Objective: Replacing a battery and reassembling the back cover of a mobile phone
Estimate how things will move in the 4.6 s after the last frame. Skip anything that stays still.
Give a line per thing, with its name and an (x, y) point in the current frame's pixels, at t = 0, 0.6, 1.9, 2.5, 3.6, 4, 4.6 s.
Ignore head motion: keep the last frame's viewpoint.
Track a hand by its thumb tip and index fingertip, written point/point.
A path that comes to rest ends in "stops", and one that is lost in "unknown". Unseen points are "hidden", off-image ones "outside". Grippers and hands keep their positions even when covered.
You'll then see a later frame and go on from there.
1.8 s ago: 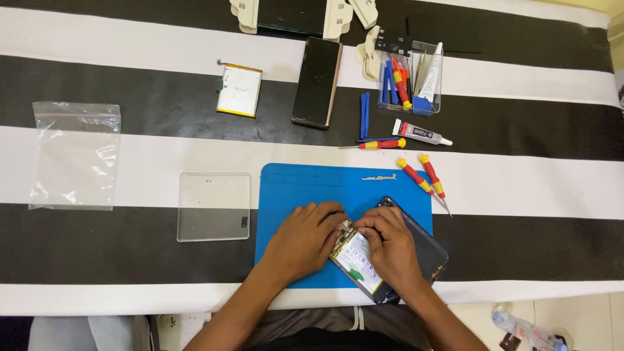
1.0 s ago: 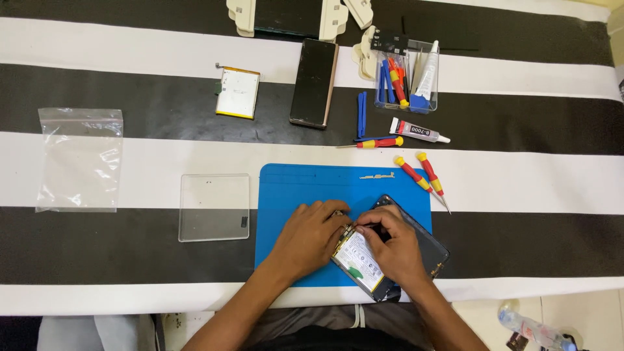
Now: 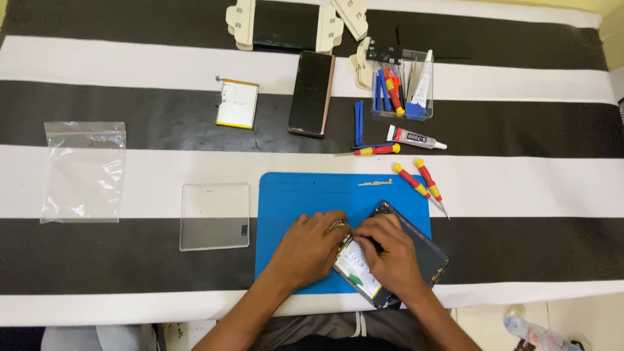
left hand: (337, 239)/(346, 231) (335, 238)/(348, 229) (339, 247)/(349, 230) (340, 251)/(351, 230) (335, 249)/(350, 229) (328, 247)/(350, 231) (311, 245)/(340, 237)

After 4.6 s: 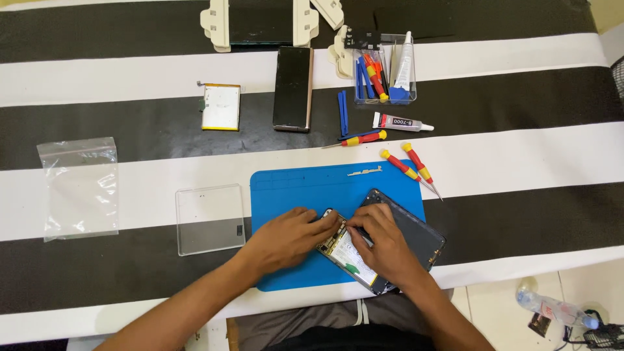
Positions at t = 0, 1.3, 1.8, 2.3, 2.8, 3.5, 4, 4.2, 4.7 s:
left hand: (307, 240)/(335, 229) (314, 239)/(338, 227) (318, 233)/(337, 219) (323, 231)/(339, 225) stops

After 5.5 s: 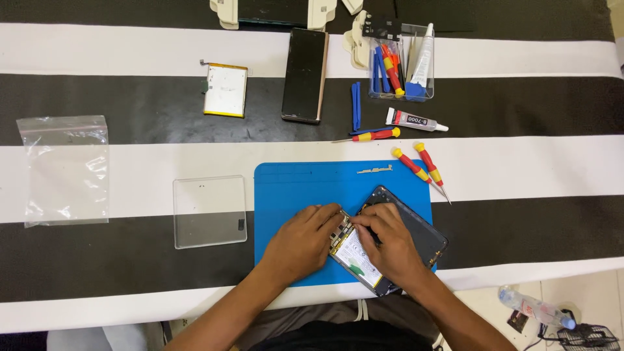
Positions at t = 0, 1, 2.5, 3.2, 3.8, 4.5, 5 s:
opened phone body with white battery: (355, 253) (356, 253) (361, 252) (363, 252) (362, 251) (329, 249) (330, 250)
left hand: (328, 231)/(343, 215) (328, 231)/(344, 215) (343, 220)/(345, 223) (346, 220)/(343, 218) (365, 268)/(330, 220) (323, 323)/(345, 291) (316, 232)/(320, 206)
right hand: (358, 224)/(350, 219) (356, 228)/(350, 222) (362, 221)/(359, 210) (360, 220)/(358, 215) (365, 227)/(363, 219) (360, 228)/(355, 219) (351, 229)/(347, 219)

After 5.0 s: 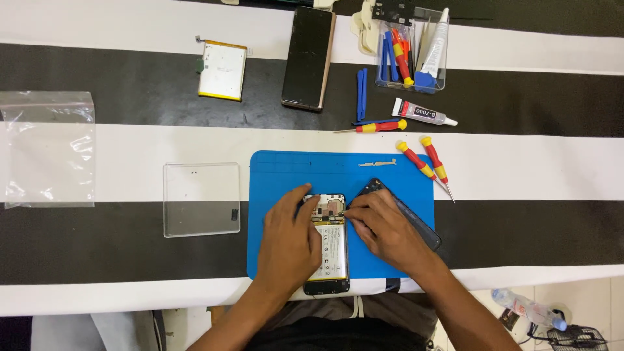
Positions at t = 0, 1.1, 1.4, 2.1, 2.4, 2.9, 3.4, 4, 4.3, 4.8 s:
opened phone body with white battery: (326, 244) (326, 245) (326, 244) (327, 245) (326, 245) (329, 244) (329, 248) (312, 250) (307, 255) (303, 247)
blue phone back cover: (407, 219) (407, 219) (407, 219) (407, 219) (407, 219) (393, 226) (391, 228) (332, 240) (328, 242) (324, 244)
left hand: (312, 224)/(317, 198) (313, 228)/(319, 199) (314, 228)/(319, 199) (315, 228)/(320, 200) (314, 228)/(320, 200) (317, 225)/(320, 200) (318, 225)/(321, 201) (297, 237)/(297, 207) (302, 254)/(301, 225) (303, 259)/(304, 230)
right hand: (349, 223)/(345, 213) (352, 226)/(342, 215) (352, 225)/(343, 216) (355, 231)/(344, 217) (344, 238)/(340, 216) (401, 241)/(423, 206) (404, 235)/(404, 232) (320, 273)/(336, 248) (313, 277)/(335, 240) (306, 285)/(341, 233)

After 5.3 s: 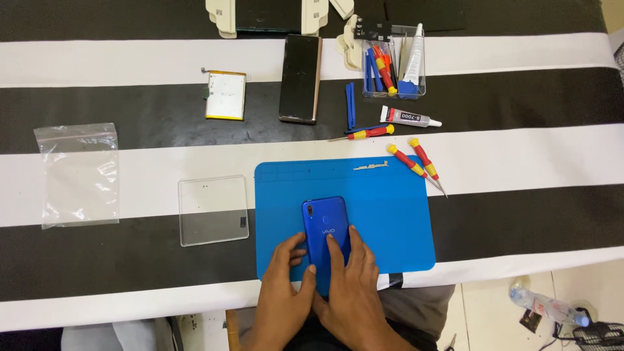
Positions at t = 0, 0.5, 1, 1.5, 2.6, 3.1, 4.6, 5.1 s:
opened phone body with white battery: (307, 249) (315, 248) (346, 246) (338, 245) (329, 261) (374, 304) hidden hidden
blue phone back cover: (328, 244) (334, 247) (357, 248) (356, 243) (354, 254) (388, 300) (332, 196) (330, 174)
left hand: (312, 264)/(302, 233) (317, 257)/(309, 230) (348, 244)/(337, 229) (330, 231)/(336, 220) (349, 263)/(340, 225) (353, 325)/(344, 296) (335, 173)/(331, 160) (322, 158)/(326, 160)
right hand: (307, 284)/(330, 237) (323, 290)/(338, 237) (350, 292)/(357, 233) (339, 290)/(353, 233) (335, 313)/(348, 254) (422, 297)/(389, 267) (332, 135)/(330, 147) (336, 128)/(340, 142)

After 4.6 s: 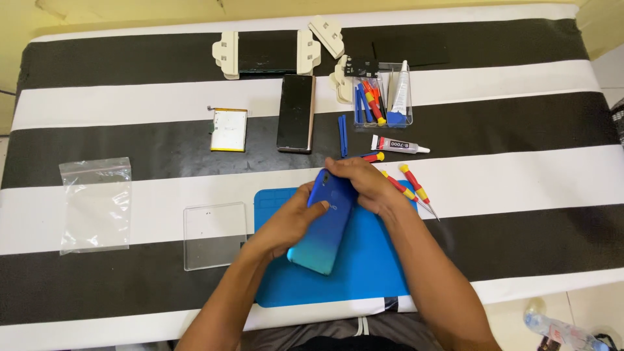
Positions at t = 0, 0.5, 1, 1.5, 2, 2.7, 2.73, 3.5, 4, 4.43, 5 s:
opened phone body with white battery: hidden hidden hidden (342, 260) (331, 253) hidden hidden hidden (296, 224) (308, 235) (325, 250)
blue phone back cover: (323, 222) (323, 200) (324, 216) (345, 267) (332, 259) (306, 236) (303, 234) (288, 228) (296, 231) (318, 229) (332, 245)
left hand: (328, 200)/(326, 188) (317, 186)/(322, 188) (317, 206)/(313, 191) (323, 269)/(328, 258) (320, 265)/(315, 250) (291, 236)/(288, 215) (288, 234)/(283, 211) (275, 225)/(289, 223) (266, 220)/(280, 215) (268, 224)/(270, 190) (306, 233)/(300, 195)
right hand: (327, 164)/(326, 175) (331, 157)/(336, 170) (339, 175)/(336, 195) (362, 283)/(343, 248) (352, 271)/(338, 249) (320, 251)/(307, 227) (319, 251)/(307, 226) (294, 232)/(291, 216) (304, 238)/(306, 222) (339, 220)/(333, 216) (333, 221)/(323, 227)

